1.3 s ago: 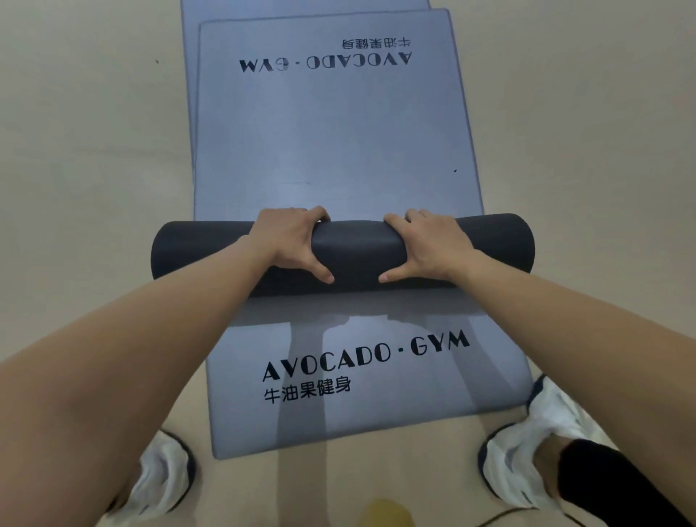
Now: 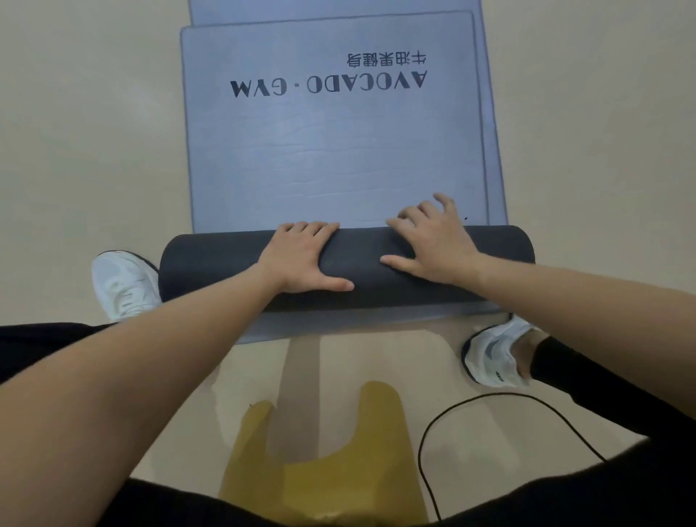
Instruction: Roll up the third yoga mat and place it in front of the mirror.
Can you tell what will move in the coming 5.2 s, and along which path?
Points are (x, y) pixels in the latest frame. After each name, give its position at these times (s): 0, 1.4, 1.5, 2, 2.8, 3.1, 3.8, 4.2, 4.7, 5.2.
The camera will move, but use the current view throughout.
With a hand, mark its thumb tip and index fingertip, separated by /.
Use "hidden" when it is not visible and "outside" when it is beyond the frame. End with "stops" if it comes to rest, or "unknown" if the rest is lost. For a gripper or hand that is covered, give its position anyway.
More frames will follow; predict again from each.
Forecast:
blue and black yoga mat: (346, 223) (342, 162) (343, 160) (351, 134) (349, 157) (346, 226) (339, 230) (340, 210) (342, 186) (349, 165)
left hand: (353, 284)/(334, 223) (339, 168)/(328, 142) (337, 171)/(329, 144) (336, 193)/(323, 108) (337, 203)/(329, 141) (341, 279)/(331, 216) (339, 283)/(321, 210) (338, 228)/(327, 168) (357, 226)/(341, 169) (367, 186)/(343, 126)
right hand: (384, 258)/(396, 221) (374, 217)/(399, 152) (380, 222)/(399, 150) (384, 154)/(403, 100) (393, 209)/(401, 144) (398, 279)/(402, 217) (394, 236)/(398, 183) (390, 253)/(398, 187) (387, 194)/(391, 141) (423, 198)/(449, 139)

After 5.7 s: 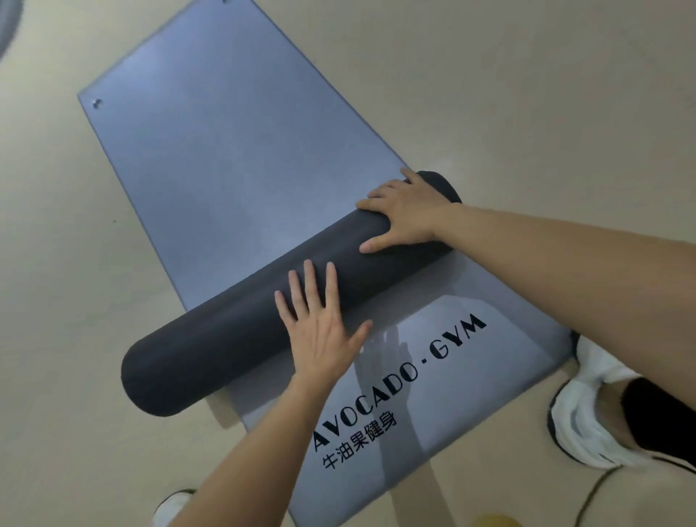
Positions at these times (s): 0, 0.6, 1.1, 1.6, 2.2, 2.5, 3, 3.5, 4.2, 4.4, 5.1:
blue and black yoga mat: (299, 293) (285, 273) (249, 301) (242, 286) (239, 280) (211, 296) (126, 370) hidden outside outside outside
left hand: (370, 320)/(327, 265) (331, 272)/(294, 219) (377, 369)/(318, 355) (391, 349)/(323, 338) (320, 316)/(259, 313) outside/(55, 340) unknown
right hand: (361, 247)/(359, 204) (407, 228)/(415, 166) (391, 340)/(404, 307) (392, 306)/(387, 285) (330, 235)/(342, 260) (112, 197)/(180, 250) unknown

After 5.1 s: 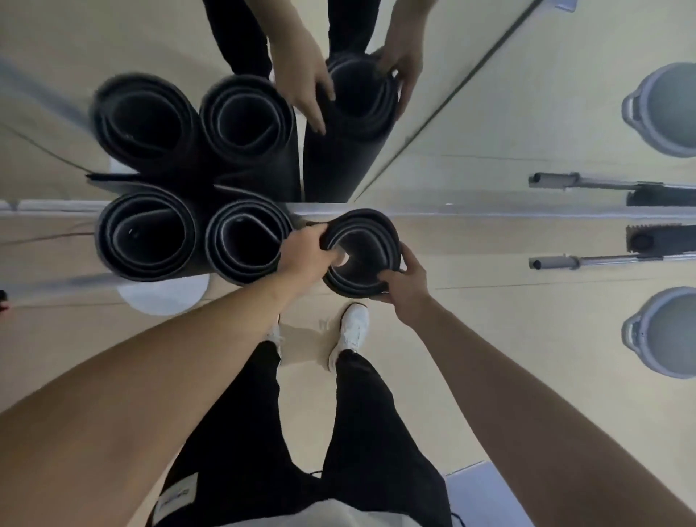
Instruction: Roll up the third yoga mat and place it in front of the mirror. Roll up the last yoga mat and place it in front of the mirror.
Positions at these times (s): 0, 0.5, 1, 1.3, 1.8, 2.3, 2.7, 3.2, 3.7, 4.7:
blue and black yoga mat: (360, 253) (339, 229) (333, 230) (329, 227) (329, 227) (329, 227) hidden hidden hidden hidden
blue and black yoga mat with eyelets: (484, 500) (484, 500) (484, 500) (484, 500) (484, 500) (484, 500) (484, 500) (484, 500) (484, 500) outside
left hand: (338, 252)/(336, 238) (320, 229)/(308, 197) (324, 242)/(307, 208) (354, 285)/(351, 269) (443, 481)/(461, 493) outside outside outside outside outside
right hand: (380, 283)/(392, 245) (359, 233)/(365, 221) (368, 245)/(383, 223) (397, 286)/(397, 268) (470, 504)/(474, 469) outside outside outside outside outside

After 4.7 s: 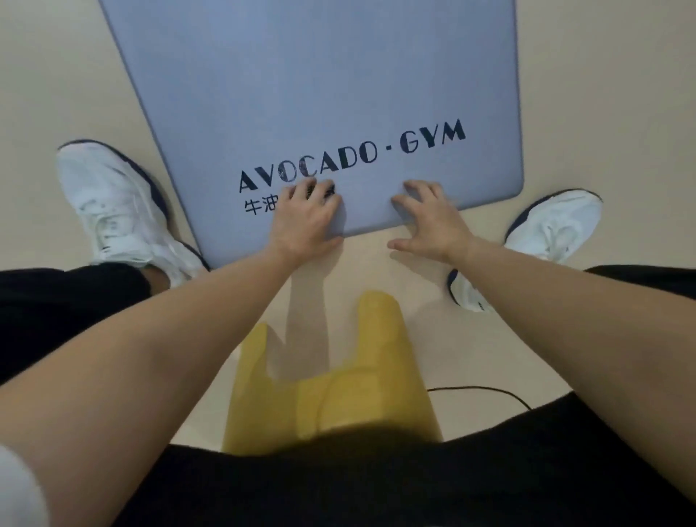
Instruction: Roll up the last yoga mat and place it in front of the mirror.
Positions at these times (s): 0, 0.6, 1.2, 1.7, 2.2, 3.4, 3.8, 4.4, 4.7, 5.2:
blue and black yoga mat with eyelets: (332, 92) (329, 84) outside outside outside (310, 41) (313, 96) (317, 87) (315, 67) (314, 61)
left hand: (337, 244)/(327, 204) (329, 244)/(325, 228) (307, 89)/(285, 103) (212, 123)/outside (199, 214)/outside (282, 205)/(275, 127) (291, 242)/(276, 201) (295, 215)/(262, 134) (293, 187)/(267, 106) (289, 179)/(256, 116)
right hand: (389, 246)/(396, 200) (396, 234)/(393, 195) (411, 92)/(440, 128) outside/(541, 2) outside (335, 184)/(356, 100) (339, 220)/(374, 190) (327, 159)/(368, 151) (333, 130)/(366, 101) (361, 189)/(364, 112)

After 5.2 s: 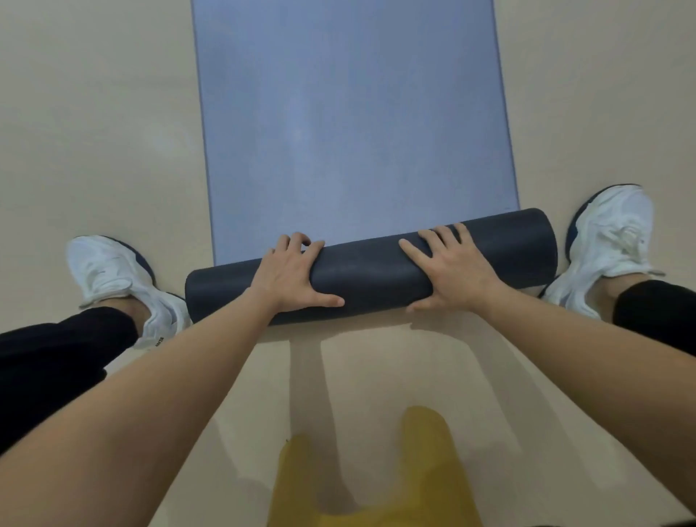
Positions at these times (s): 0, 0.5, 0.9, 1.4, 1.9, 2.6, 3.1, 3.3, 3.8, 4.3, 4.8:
blue and black yoga mat with eyelets: (364, 196) (362, 175) (354, 162) (368, 194) (367, 180) (375, 218) (372, 222) (370, 209) (364, 194) (352, 142) (351, 106)
left hand: (345, 297)/(320, 244) (341, 289)/(325, 225) (337, 266)/(324, 219) (352, 294)/(340, 264) (346, 288)/(325, 221) (332, 333)/(335, 273) (332, 310)/(333, 246) (324, 284)/(320, 241) (355, 263)/(327, 220) (340, 177)/(322, 154) (355, 202)/(328, 126)
right hand: (408, 307)/(410, 241) (398, 261)/(401, 220) (388, 270)/(398, 201) (405, 293)/(414, 229) (388, 246)/(397, 205) (391, 304)/(406, 272) (408, 328)/(408, 256) (401, 298)/(399, 230) (399, 240)/(416, 198) (386, 197)/(400, 149) (387, 167)/(396, 116)

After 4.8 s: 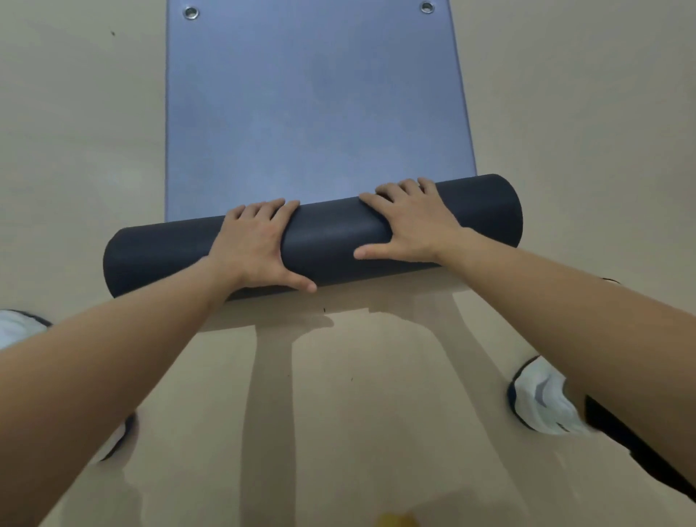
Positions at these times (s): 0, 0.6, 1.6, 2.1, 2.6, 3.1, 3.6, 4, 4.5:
blue and black yoga mat with eyelets: (318, 185) (324, 202) (339, 372) (337, 359) (334, 334) (331, 309) (323, 287) (319, 270) (314, 249)
left hand: (320, 286)/(293, 201) (315, 282)/(299, 216) (326, 508)/(314, 413) (320, 430)/(310, 377) (326, 382)/(306, 349) (307, 346)/(292, 324) (307, 315)/(284, 282) (310, 295)/(288, 264) (318, 322)/(286, 229)
right hand: (356, 250)/(365, 195) (363, 272)/(372, 211) (383, 494)/(383, 405) (371, 442)/(370, 363) (369, 377)/(384, 330) (359, 350)/(369, 306) (372, 306)/(390, 270) (366, 265)/(380, 243) (357, 294)/(369, 218)

